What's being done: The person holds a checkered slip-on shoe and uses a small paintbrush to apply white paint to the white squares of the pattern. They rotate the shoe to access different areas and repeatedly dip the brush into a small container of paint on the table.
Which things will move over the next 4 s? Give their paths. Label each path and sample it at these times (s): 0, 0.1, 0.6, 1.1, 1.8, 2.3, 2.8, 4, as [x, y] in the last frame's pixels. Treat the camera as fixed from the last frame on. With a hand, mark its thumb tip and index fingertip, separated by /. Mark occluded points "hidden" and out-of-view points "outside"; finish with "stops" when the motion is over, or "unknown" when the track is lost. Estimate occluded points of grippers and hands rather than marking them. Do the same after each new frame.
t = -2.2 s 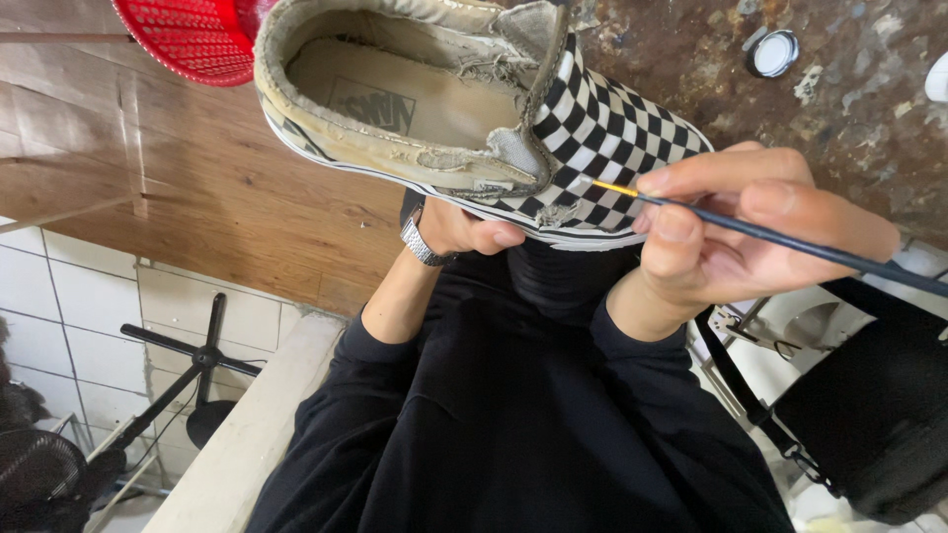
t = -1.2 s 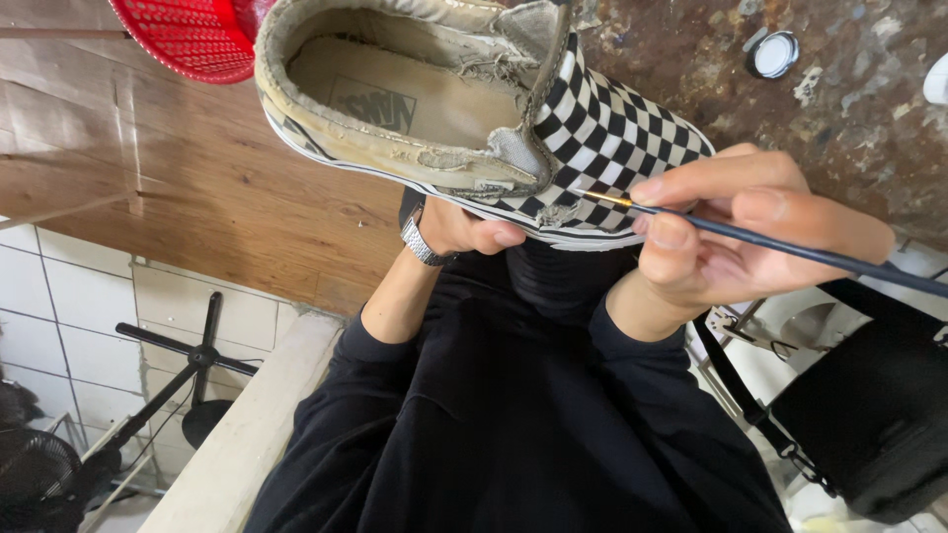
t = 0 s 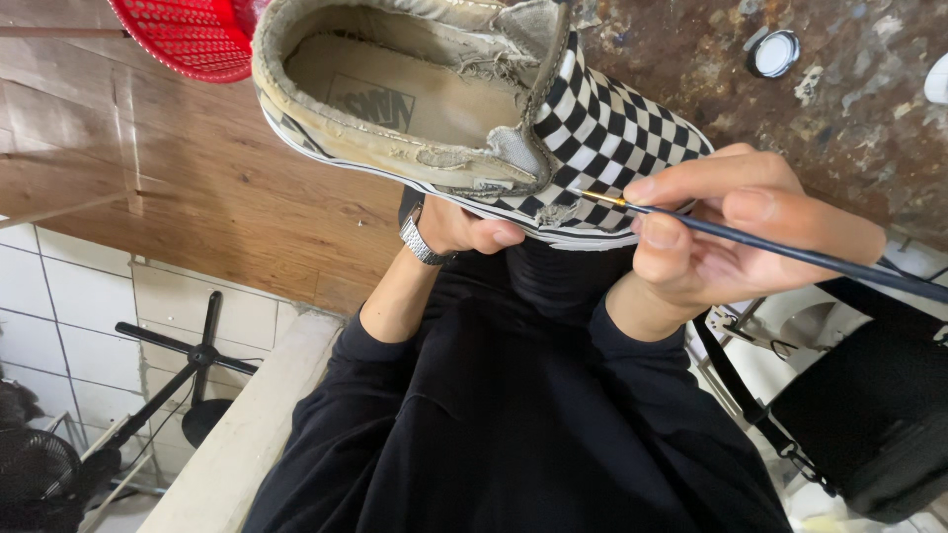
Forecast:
checkered slip-on shoe: [493, 126] [493, 126] [493, 127] [495, 126] [466, 119] [489, 129] [515, 134] [512, 140]
small dark-handled paintbrush: [763, 243] [762, 242] [769, 240] [780, 240] outside outside [847, 311] [809, 309]
left hand: [518, 233]/[519, 170] [518, 232]/[520, 167] [518, 232]/[520, 167] [520, 233]/[518, 166] [498, 233]/[502, 169] [507, 243]/[512, 179] [523, 247]/[529, 166] [529, 248]/[538, 163]
right hand: [655, 210]/[762, 202] [654, 211]/[762, 198] [663, 203]/[765, 198] [685, 195]/[786, 186] [869, 60]/[918, 48] [880, 61]/[932, 47] [826, 264]/outside [706, 264]/[795, 273]

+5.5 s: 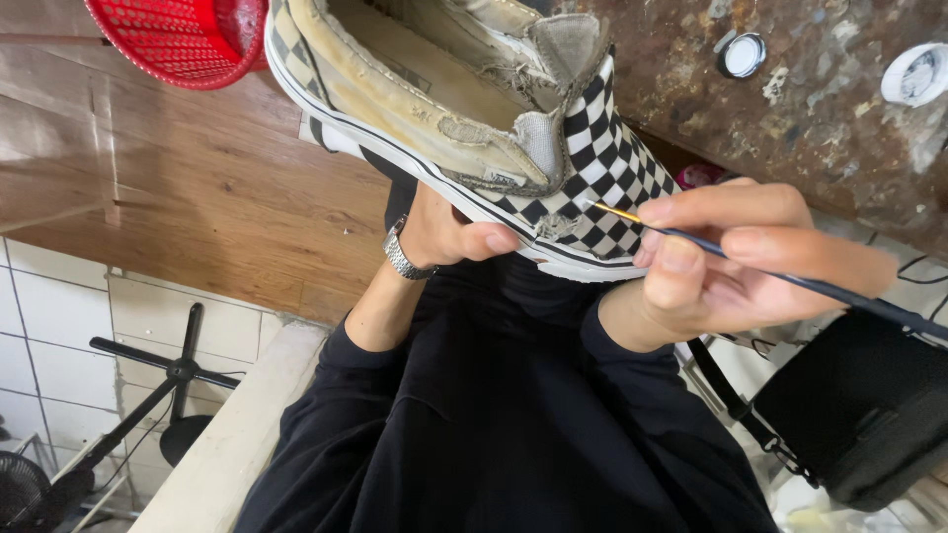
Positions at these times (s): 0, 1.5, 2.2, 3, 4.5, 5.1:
checkered slip-on shoe: [493, 133] [494, 133] [493, 134] [477, 106] [476, 126] [450, 134]
small dark-handled paintbrush: [778, 274] [773, 278] [778, 272] [877, 134] [889, 122] [726, 198]
left hand: [514, 239]/[518, 154] [513, 240]/[516, 158] [512, 240]/[515, 157] [527, 179]/[524, 177] [313, 189]/[397, 38] [299, 199]/[361, 63]
right hand: [681, 233]/[759, 239] [683, 249]/[758, 251] [680, 234]/[759, 239] [864, 94]/[856, 97] [836, 78]/[805, 68] [730, 205]/[738, 169]

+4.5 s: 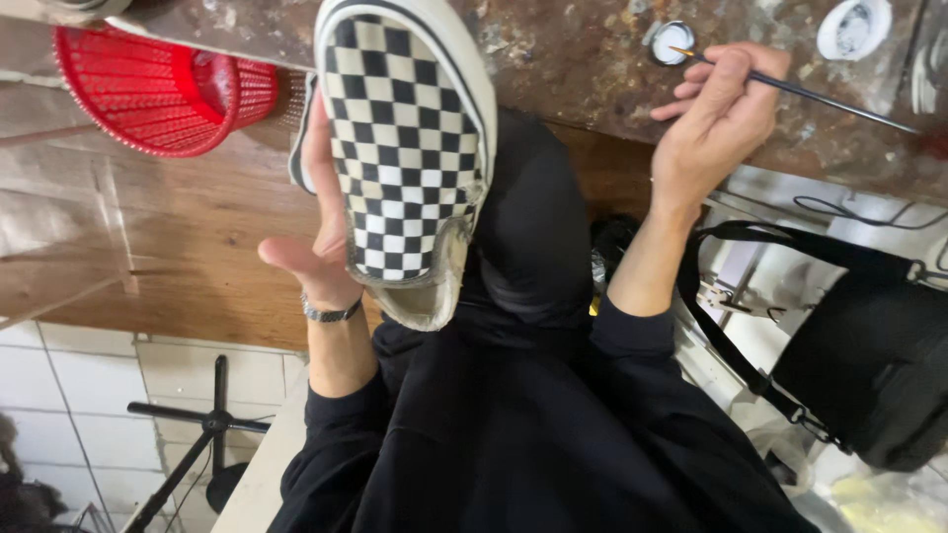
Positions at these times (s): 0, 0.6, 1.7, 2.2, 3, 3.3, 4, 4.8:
checkered slip-on shoe: [406, 166] [384, 177] stops
small dark-handled paintbrush: [804, 93] [662, 191] [565, 194] stops
left hand: [257, 252]/[320, 99] [250, 262]/[295, 126] stops
right hand: [743, 61]/[718, 54] [667, 197]/[666, 162] [498, 184]/[498, 181] [492, 187]/[491, 189] [489, 187]/[488, 183] [491, 185]/[490, 180] stops

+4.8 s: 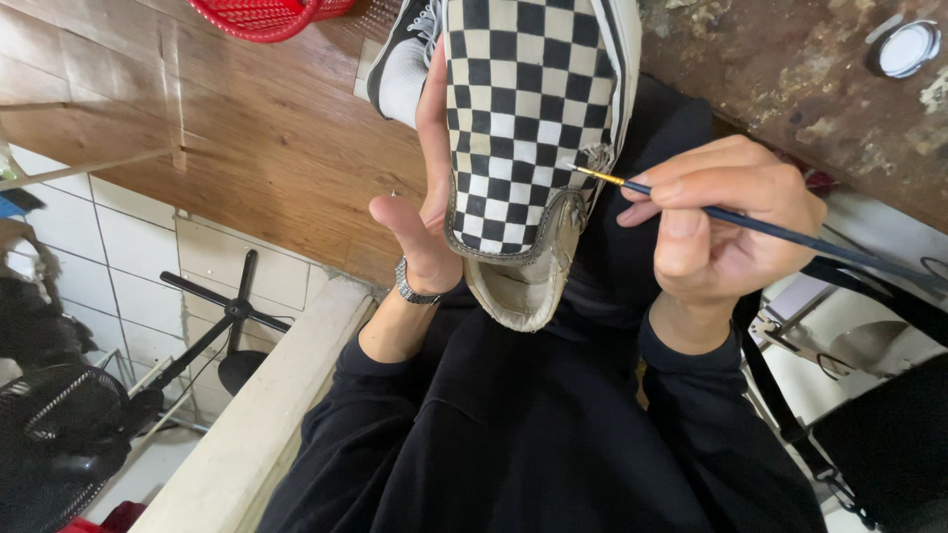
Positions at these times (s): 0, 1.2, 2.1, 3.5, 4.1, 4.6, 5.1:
checkered slip-on shoe: [532, 144] [532, 144] [532, 145] [546, 150] stops
small dark-handled paintbrush: [761, 228] [761, 227] [826, 230] [885, 266] [771, 261] stops
left hand: [369, 209]/[438, 52] [371, 209]/[439, 53] [370, 208]/[439, 52] [366, 212]/[460, 53] stops
right hand: [680, 194]/[666, 183] [671, 194]/[658, 184] [799, 208]/[772, 193] [864, 256]/[826, 215] [695, 225]/[676, 210] stops

